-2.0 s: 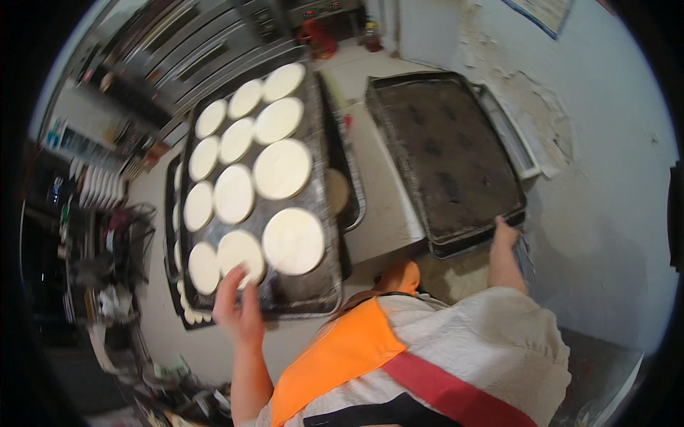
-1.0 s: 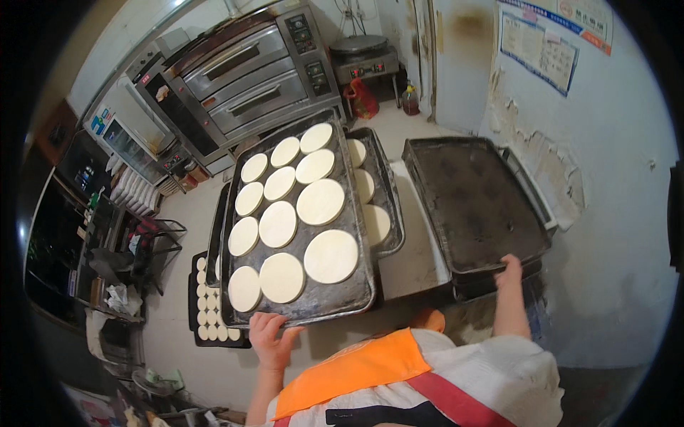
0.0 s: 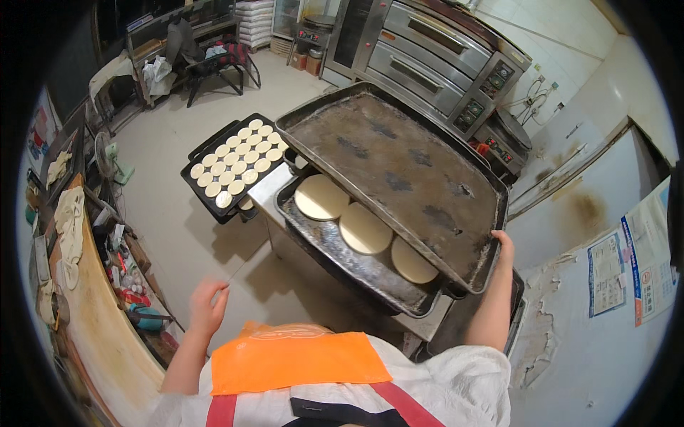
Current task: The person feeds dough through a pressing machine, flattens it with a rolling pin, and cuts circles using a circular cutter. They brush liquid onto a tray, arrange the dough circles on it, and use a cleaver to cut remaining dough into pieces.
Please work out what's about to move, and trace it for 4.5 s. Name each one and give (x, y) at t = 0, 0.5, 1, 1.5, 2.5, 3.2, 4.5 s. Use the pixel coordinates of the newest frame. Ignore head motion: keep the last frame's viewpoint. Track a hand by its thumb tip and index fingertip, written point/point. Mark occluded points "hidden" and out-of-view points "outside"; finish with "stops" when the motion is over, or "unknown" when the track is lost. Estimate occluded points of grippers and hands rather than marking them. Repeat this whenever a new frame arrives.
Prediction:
empty dark baking tray: (395, 179) (386, 168) stops
steel cup with handle: hidden (60, 309) (60, 309) (60, 309) (142, 154) (246, 118) (184, 162)
yellow-handled brush: hidden (57, 316) (57, 316) (57, 316) (172, 159) (459, 191) (495, 206)
left hand: (226, 293)/(224, 287) (168, 321)/(168, 319) (101, 282)/(102, 284) (64, 291)/(67, 288) (130, 177)/(133, 185) (215, 127)/(221, 136) (154, 181)/(159, 192)
right hand: (496, 234)/(492, 234) (377, 173)/(384, 163) (199, 190)/(199, 181) (137, 197)/(138, 192) (149, 141)/(154, 138) (443, 188)/(446, 189) (489, 198)/(490, 196)

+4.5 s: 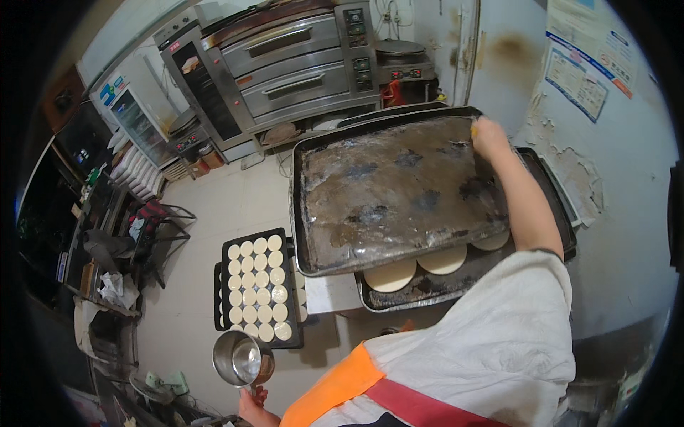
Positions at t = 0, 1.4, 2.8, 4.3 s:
steel cup with handle: (242, 359) outside stops
left hand: (235, 393)/(247, 394) outside outside outside
right hand: (468, 132)/(466, 129) outside outside outside

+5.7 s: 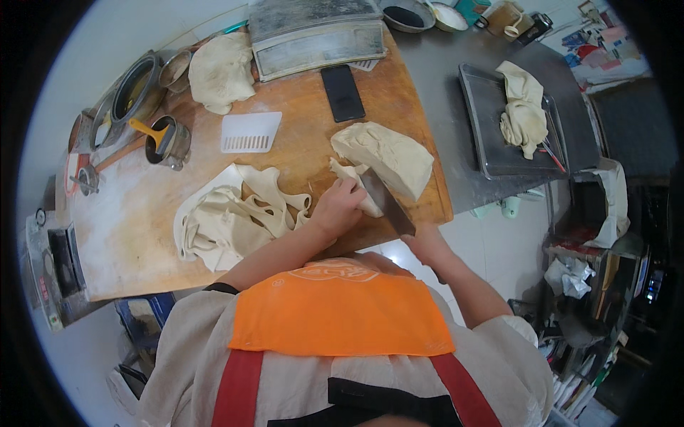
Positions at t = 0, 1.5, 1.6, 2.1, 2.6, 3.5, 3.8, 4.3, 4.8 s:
steel cleaver: (387, 203) (368, 95) (368, 95) (368, 95) (390, 97) (343, 126) (369, 146) (386, 163) (402, 181)
wedge-shaped dough slice: (357, 188) (189, 218) hidden hidden hidden hidden hidden hidden hidden
left hand: (357, 205)/(360, 195) (206, 229)/(198, 210) (232, 226)/(231, 213) (247, 193)/(245, 187) (259, 209)/(243, 182) (365, 168)/(362, 149) (365, 170)/(361, 155) (366, 160)/(349, 164) (337, 169)/(337, 167)
right hand: (400, 230)/(404, 225) (284, 216)/(271, 200) (255, 214)/(244, 198) (252, 184)/(251, 168) (413, 127)/(412, 117) (374, 151)/(377, 148) (400, 170)/(399, 172) (421, 191)/(422, 191) (439, 212)/(443, 209)

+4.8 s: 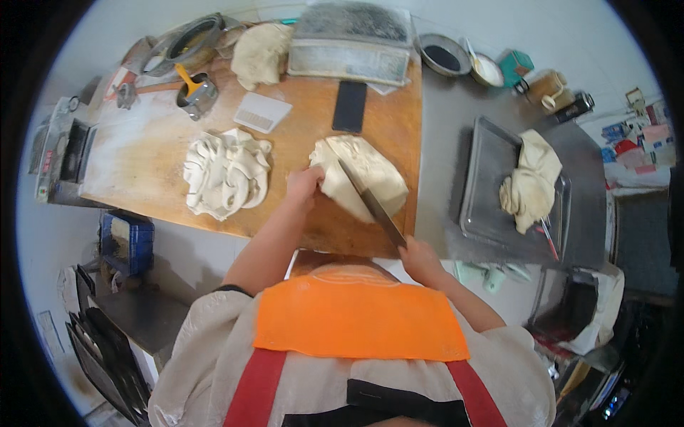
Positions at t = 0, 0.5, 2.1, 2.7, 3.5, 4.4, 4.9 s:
steel cleaver: (372, 205) (389, 186) hidden hidden hidden hidden hidden
pile of dough scraps: (227, 173) (227, 173) (180, 174) (100, 164) (73, 159) (51, 135) (50, 133)
wedge-shaped dough slice: (339, 184) (224, 186) hidden hidden hidden hidden hidden
left hand: (320, 173)/(322, 172) (209, 187)/(211, 182) (161, 274)/(165, 274) (92, 208)/(91, 207) (69, 161)/(70, 154) (49, 142)/(46, 136) (50, 139)/(47, 132)
right hand: (401, 252)/(407, 250) (407, 220)/(409, 211) (196, 177)/(209, 155) (105, 156)/(113, 139) (82, 151)/(89, 145) (48, 194)/(44, 189) (58, 168)/(57, 162)

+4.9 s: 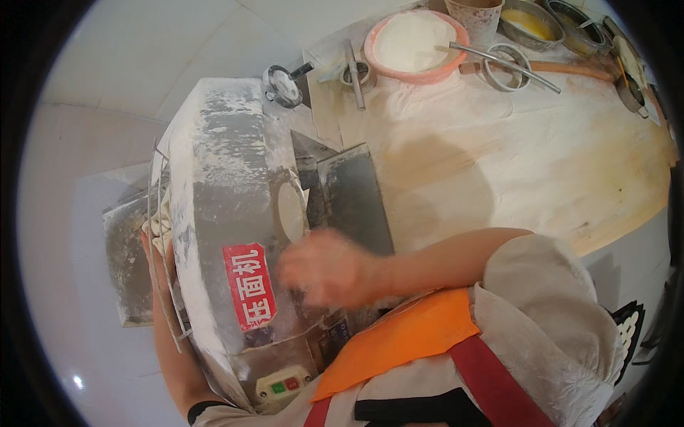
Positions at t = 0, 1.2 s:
pile of dough scraps: (160, 222) (324, 218)
left hand: (168, 235)/(147, 222) (167, 230)/(174, 220)
right hand: (311, 293)/(293, 281) (337, 197)/(343, 191)

